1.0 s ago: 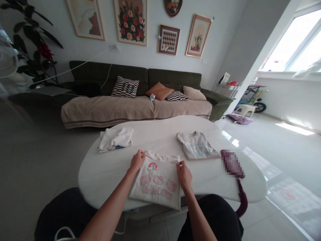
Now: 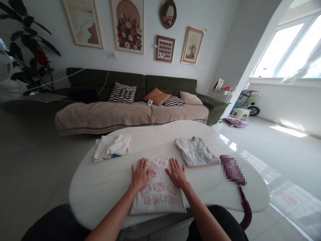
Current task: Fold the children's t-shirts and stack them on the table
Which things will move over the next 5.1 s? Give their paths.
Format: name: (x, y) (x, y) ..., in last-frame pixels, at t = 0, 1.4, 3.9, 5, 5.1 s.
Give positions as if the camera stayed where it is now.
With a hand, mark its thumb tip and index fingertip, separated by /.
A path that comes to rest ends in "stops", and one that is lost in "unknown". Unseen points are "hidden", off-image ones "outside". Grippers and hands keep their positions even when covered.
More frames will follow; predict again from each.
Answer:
white t-shirt with pink Hello Kitty print: (159, 187) (159, 188) (197, 149) (199, 151) (199, 151)
left hand: (149, 169)/(147, 159) (138, 196)/(140, 186) (190, 159)/(181, 150) (114, 148)/(116, 150) (116, 141)/(118, 143)

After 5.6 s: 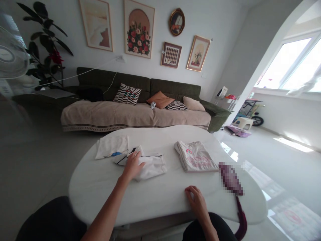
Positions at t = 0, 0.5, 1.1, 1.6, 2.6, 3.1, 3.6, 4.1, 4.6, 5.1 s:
white number 7 jersey with navy trim: (144, 165) (154, 200) (165, 131) (140, 184) (146, 182) (152, 143) (150, 179) (154, 174) (155, 172) (156, 171)
left hand: (143, 164)/(145, 162) outside/(156, 231) (146, 159)/(144, 156) (160, 236)/(164, 229) (140, 232)/(142, 196) (163, 180)/(169, 177) (162, 217)/(167, 208) (152, 180)/(150, 169) (151, 177)/(150, 166) (150, 176)/(150, 165)
right hand: (188, 191)/(185, 193) (180, 211)/(176, 196) (173, 122)/(174, 113) (145, 188)/(144, 176) (170, 185)/(168, 186) (140, 128)/(141, 129) (151, 180)/(152, 169) (155, 175)/(157, 165) (114, 169)/(118, 156) (95, 162)/(108, 152)

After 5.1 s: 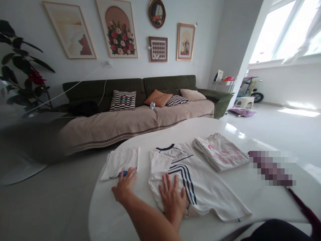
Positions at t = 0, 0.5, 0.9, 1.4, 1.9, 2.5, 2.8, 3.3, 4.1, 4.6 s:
white number 7 jersey with navy trim: (187, 181) (188, 178) (185, 180) (183, 185) (185, 185) (185, 186) (184, 189) (183, 192) outside (181, 141)
left hand: (182, 189)/(177, 176) (181, 189)/(177, 176) (182, 195)/(179, 181) (180, 240)/(179, 221) (181, 240)/(180, 223) outside/(181, 226) outside outside outside (107, 161)/(115, 156)

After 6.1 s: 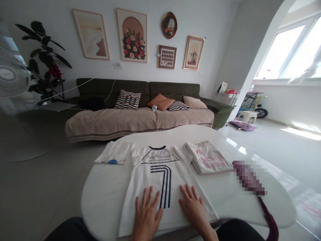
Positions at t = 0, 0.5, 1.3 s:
right hand: (180, 199)/(181, 187) (151, 165)/(154, 159) (145, 155)/(152, 149)

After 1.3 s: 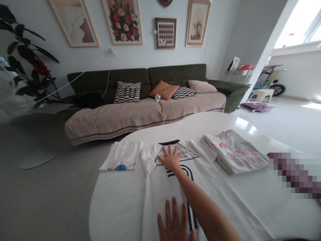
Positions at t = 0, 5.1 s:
white number 7 jersey with navy trim: (185, 187) (192, 188)
left hand: (189, 227)/(185, 203) outside
right hand: (158, 156)/(164, 147) (151, 153)/(151, 146)

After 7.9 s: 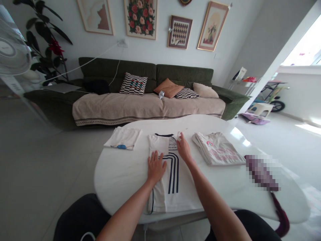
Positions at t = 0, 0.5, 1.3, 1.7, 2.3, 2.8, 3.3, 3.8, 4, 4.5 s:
right hand: (177, 142)/(177, 137) (172, 158)/(171, 151) (192, 210)/(184, 201) (180, 200)/(181, 182) (179, 137)/(177, 135) (175, 135)/(176, 134) (177, 136)/(177, 132) (170, 159)/(174, 148) (175, 181)/(179, 167) (202, 222)/(195, 201)

